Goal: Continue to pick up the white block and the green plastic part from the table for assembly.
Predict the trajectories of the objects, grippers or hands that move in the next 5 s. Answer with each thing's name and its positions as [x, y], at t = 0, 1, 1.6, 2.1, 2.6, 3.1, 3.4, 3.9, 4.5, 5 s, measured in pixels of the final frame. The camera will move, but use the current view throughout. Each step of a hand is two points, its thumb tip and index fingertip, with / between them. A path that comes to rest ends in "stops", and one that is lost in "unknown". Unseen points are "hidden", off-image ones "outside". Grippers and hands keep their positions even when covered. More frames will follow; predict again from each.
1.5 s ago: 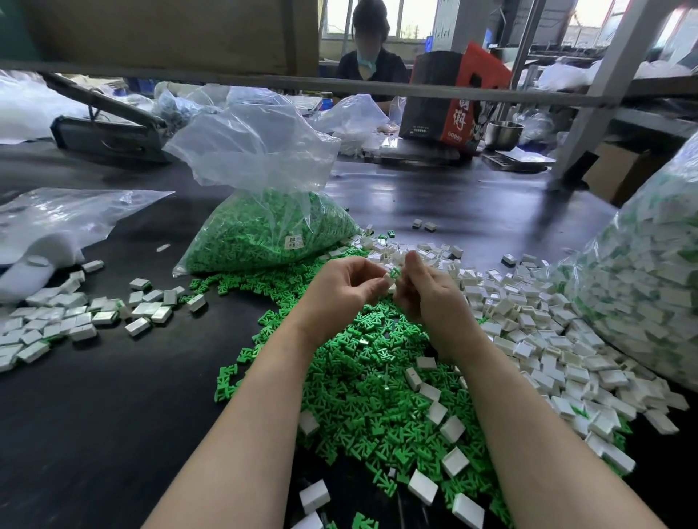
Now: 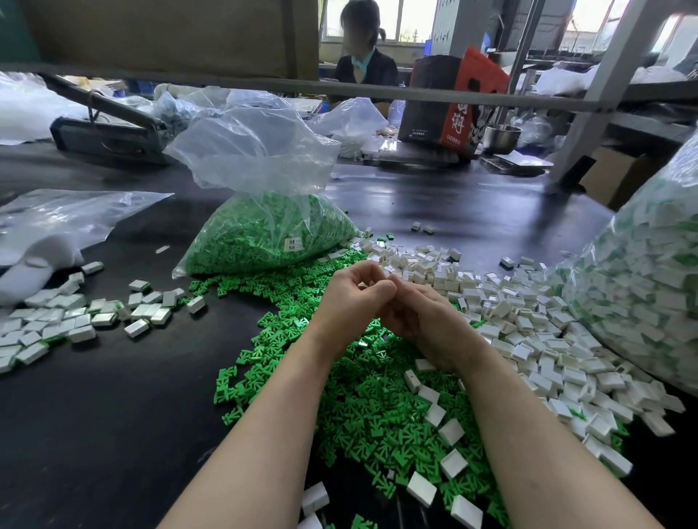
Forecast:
white plastic block: [390, 279] hidden hidden hidden hidden [398, 290] [398, 290] [397, 288] [389, 291] [382, 418]
left hand: [392, 292]/[388, 294] [390, 288]/[389, 293] [393, 288]/[386, 295] [393, 288]/[388, 293] [392, 287]/[391, 292] [393, 290]/[399, 288] [391, 290]/[398, 293] [391, 288]/[400, 288] [385, 290]/[392, 288] [347, 268]/[358, 269]
right hand: [386, 277]/[371, 300] [388, 269]/[365, 295] [387, 273]/[362, 289] [389, 276]/[364, 290] [391, 268]/[361, 290] [401, 270]/[372, 282] [399, 273]/[367, 268] [397, 272]/[365, 265] [387, 273]/[359, 284] [365, 362]/[344, 369]

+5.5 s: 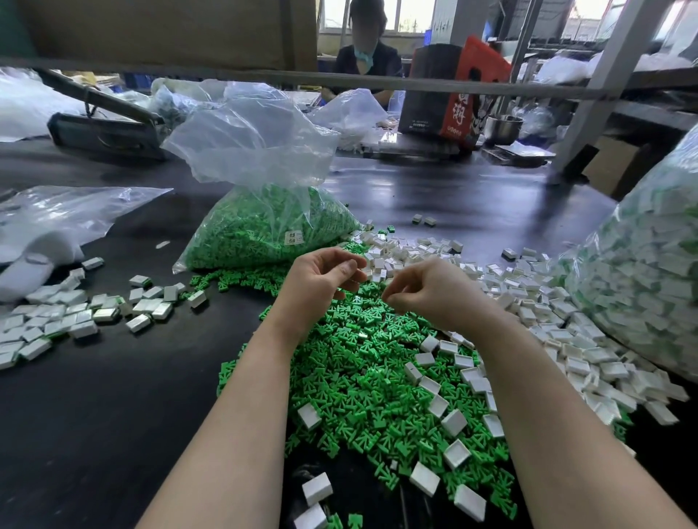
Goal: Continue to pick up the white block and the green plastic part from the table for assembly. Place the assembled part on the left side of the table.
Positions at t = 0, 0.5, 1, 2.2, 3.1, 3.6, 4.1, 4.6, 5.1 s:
white plastic block: hidden hidden hidden [380, 272] [366, 254] [373, 254] [381, 256] [383, 258] [378, 266]
green plastic part: hidden hidden hidden hidden [397, 257] [401, 255] [393, 248] [388, 252] [383, 262]
left hand: [352, 265]/[365, 265] [354, 265]/[366, 267] [362, 271]/[374, 273] [389, 277]/[386, 264] [369, 258]/[371, 243] [384, 259]/[378, 256] [387, 268]/[388, 262] [386, 266]/[383, 264] [376, 266]/[376, 265]
right hand: [386, 301]/[382, 302] [439, 296]/[428, 270] [442, 302]/[422, 266] [397, 277]/[393, 263] [402, 263]/[400, 253] [400, 262]/[390, 244] [399, 250]/[400, 244] [390, 252]/[393, 249] [387, 262]/[388, 272]

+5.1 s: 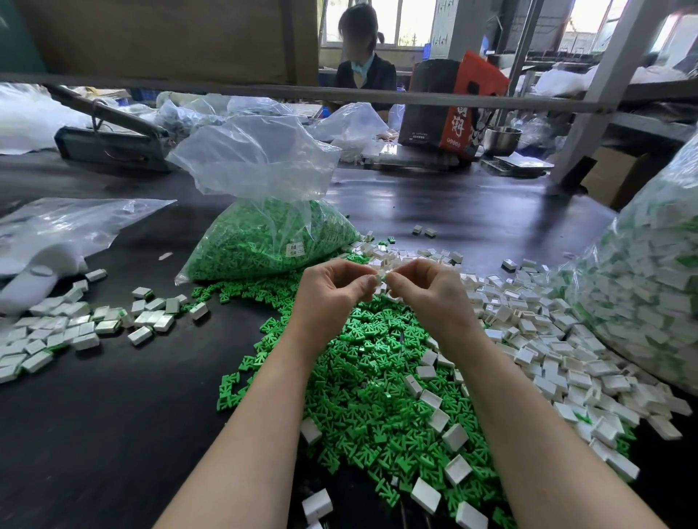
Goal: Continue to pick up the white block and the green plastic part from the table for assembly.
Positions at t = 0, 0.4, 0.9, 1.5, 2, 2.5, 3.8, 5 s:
white plastic block: [378, 278] [380, 280] [382, 288] [382, 298] [379, 297] [381, 273] [385, 271] hidden
green plastic part: [384, 275] [386, 280] [383, 293] [383, 297] [382, 294] [386, 272] hidden hidden
left hand: [376, 279]/[376, 278] [376, 281]/[375, 296] [380, 293]/[390, 304] [384, 304]/[385, 313] [380, 298]/[386, 312] [378, 274]/[389, 271] [383, 281]/[393, 278] [345, 274]/[345, 274]
right hand: [388, 275]/[389, 284] [387, 283]/[387, 300] [381, 297]/[382, 313] [379, 308]/[380, 321] [376, 304]/[379, 320] [403, 262]/[386, 306] [385, 271]/[371, 299] [379, 267]/[375, 305]

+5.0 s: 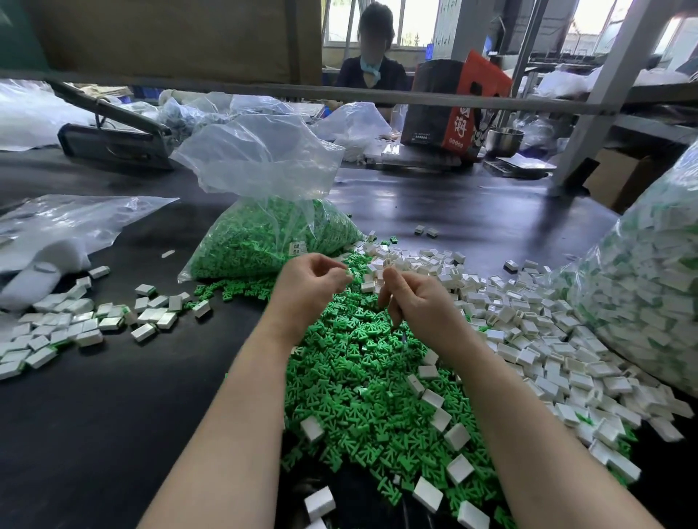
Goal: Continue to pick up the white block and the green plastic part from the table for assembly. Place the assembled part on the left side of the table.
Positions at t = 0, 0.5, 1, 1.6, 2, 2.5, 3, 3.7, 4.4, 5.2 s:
white plastic block: hidden hidden hidden [389, 291] [380, 275] [370, 270] [374, 270] [376, 273] [381, 278] [383, 288]
green plastic part: hidden hidden hidden hidden hidden [378, 319] [390, 268] [398, 260] [388, 276] [385, 294]
left hand: [348, 273]/[348, 273] [193, 311]/[185, 301] [317, 273]/[320, 275] [389, 300]/[385, 287] [390, 281]/[387, 272] [375, 273]/[371, 264] [371, 271]/[371, 267] [380, 276]/[376, 273] [380, 282]/[378, 279] [381, 291]/[385, 305]
right hand: [383, 266]/[378, 305] [413, 280]/[416, 294] [410, 307]/[392, 280] [389, 294]/[409, 282] [384, 313]/[380, 301] [377, 320]/[378, 315] [394, 272]/[391, 260] [400, 258]/[402, 258] [389, 276]/[391, 277] [384, 293]/[380, 302]

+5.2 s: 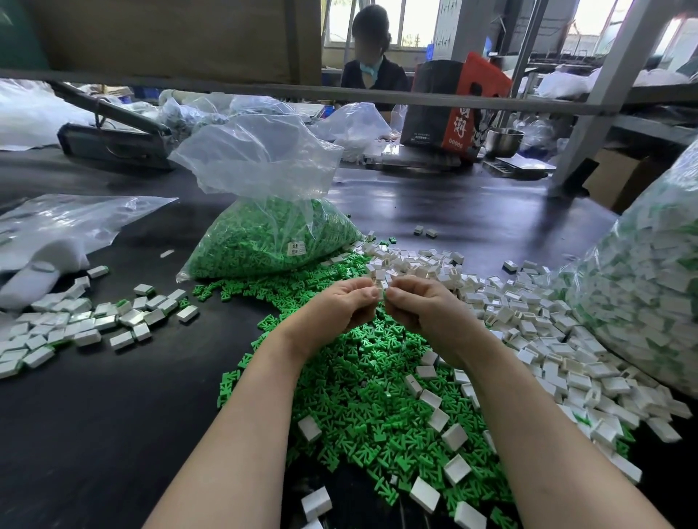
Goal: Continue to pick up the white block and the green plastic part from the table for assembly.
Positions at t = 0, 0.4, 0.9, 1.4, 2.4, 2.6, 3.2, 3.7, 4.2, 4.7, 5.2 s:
green plastic part: [383, 294] [384, 295] hidden hidden hidden hidden hidden hidden [385, 270] hidden hidden
left hand: [378, 291]/[382, 305] [381, 291]/[386, 306] [381, 290]/[383, 307] [387, 289]/[383, 293] [385, 286]/[379, 287] [383, 288]/[375, 288] [385, 286]/[377, 290] [384, 279]/[382, 284] [382, 273]/[379, 276] [341, 279]/[331, 279] [198, 311]/[183, 299]
right hand: [382, 293]/[378, 302] [382, 292]/[378, 302] [380, 290]/[383, 304] [395, 268]/[392, 303] [384, 277]/[371, 304] [384, 278]/[368, 304] [382, 280]/[365, 294] [384, 263]/[367, 299] [388, 274]/[380, 285] [390, 285]/[390, 285] [403, 295]/[405, 297]

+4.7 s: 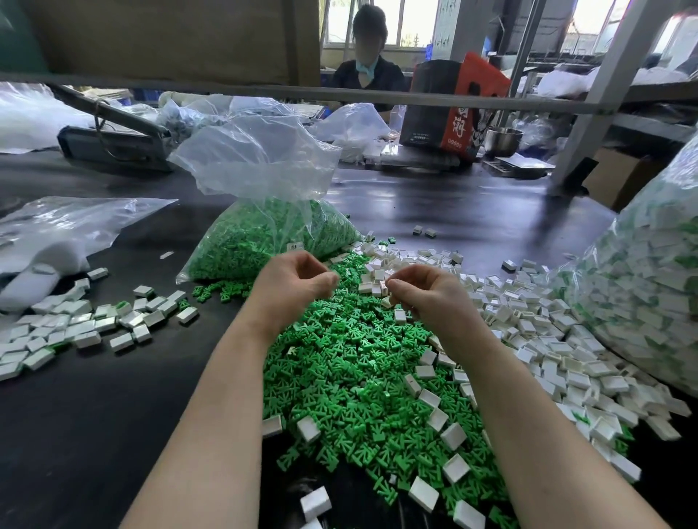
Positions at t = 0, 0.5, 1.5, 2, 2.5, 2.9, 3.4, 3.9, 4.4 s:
white plastic block: hidden hidden [377, 287] [363, 275] [360, 272] [357, 262] [376, 264] [379, 265] [381, 271]
green plastic part: hidden hidden hidden hidden [382, 284] [382, 270] [388, 263] [389, 262] [387, 268]
left hand: [340, 279]/[330, 279] [197, 312]/[183, 300] [393, 298]/[391, 291] [369, 275]/[363, 272] [367, 271]/[369, 258] [363, 263]/[353, 255] [375, 266]/[374, 257] [380, 267]/[380, 264] [381, 274]/[378, 273]
right hand: [389, 285]/[388, 285] [402, 295]/[404, 297] [382, 279]/[385, 287] [363, 337]/[361, 325] [382, 289]/[381, 280] [387, 276]/[386, 270] [391, 267]/[393, 262] [393, 265]/[397, 262] [390, 274]/[391, 270]

